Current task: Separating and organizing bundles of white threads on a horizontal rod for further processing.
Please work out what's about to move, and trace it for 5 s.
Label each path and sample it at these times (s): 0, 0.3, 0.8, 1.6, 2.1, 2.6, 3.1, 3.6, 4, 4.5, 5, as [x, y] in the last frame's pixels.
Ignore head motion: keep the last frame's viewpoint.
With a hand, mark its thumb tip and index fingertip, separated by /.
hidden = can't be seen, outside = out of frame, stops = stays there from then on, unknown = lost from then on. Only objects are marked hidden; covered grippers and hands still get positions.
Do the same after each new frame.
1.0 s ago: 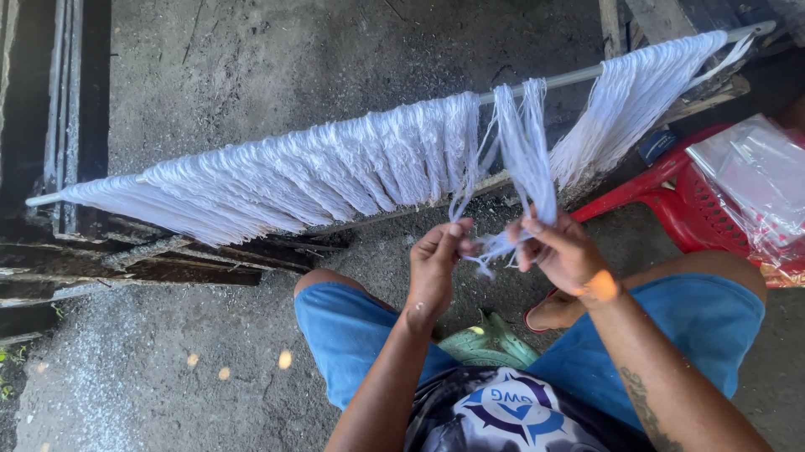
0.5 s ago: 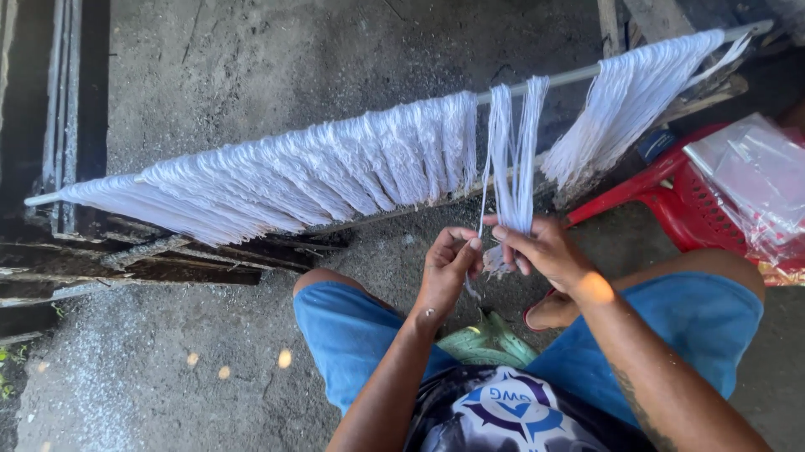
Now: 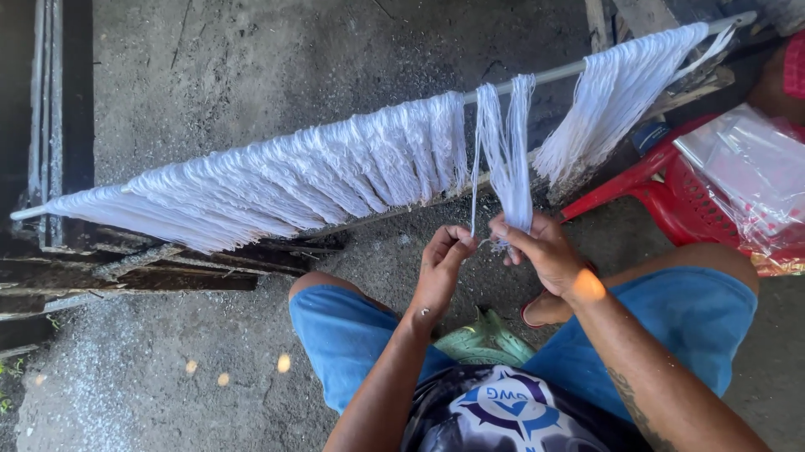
white thread bundle: hidden hidden hidden [450, 142] [461, 136] [498, 140] [508, 171] [501, 170] [485, 166] [493, 171] [485, 171]
left hand: [470, 238]/[471, 239] [484, 218]/[486, 211] [473, 242]/[476, 248] [430, 165]/[432, 165] [429, 121]/[437, 84] [439, 121]/[443, 89] [473, 193]/[474, 175] [515, 213]/[511, 212] [480, 220]/[482, 213] [504, 221]/[503, 220] [486, 223]/[487, 225]
right hand: [497, 226]/[496, 225] [484, 226]/[487, 222] [517, 207]/[516, 212] [581, 230]/[591, 210] [470, 114]/[471, 107] [489, 170]/[480, 175] [505, 240]/[495, 260] [508, 206]/[506, 199] [555, 190]/[543, 194] [503, 270]/[497, 277] [505, 263]/[496, 261]

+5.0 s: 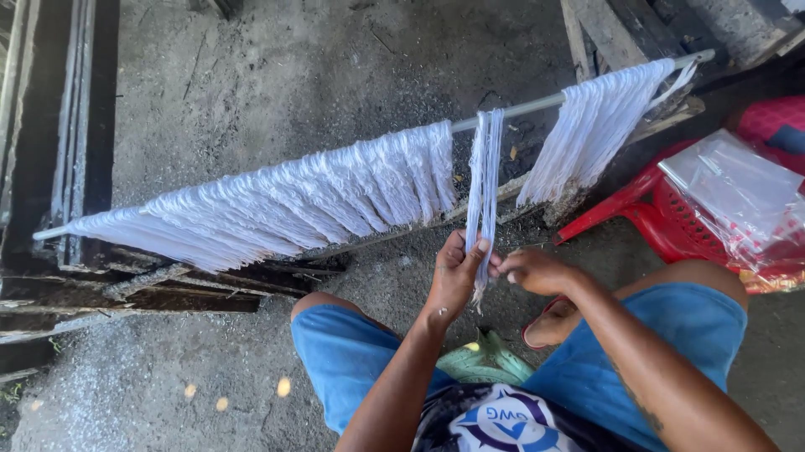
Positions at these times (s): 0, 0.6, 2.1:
left hand: [485, 240]/[486, 242] [477, 246]/[477, 251] [447, 231]/[461, 217]
right hand: [505, 280]/[497, 278] [526, 228]/[522, 231] [543, 216]/[539, 225]

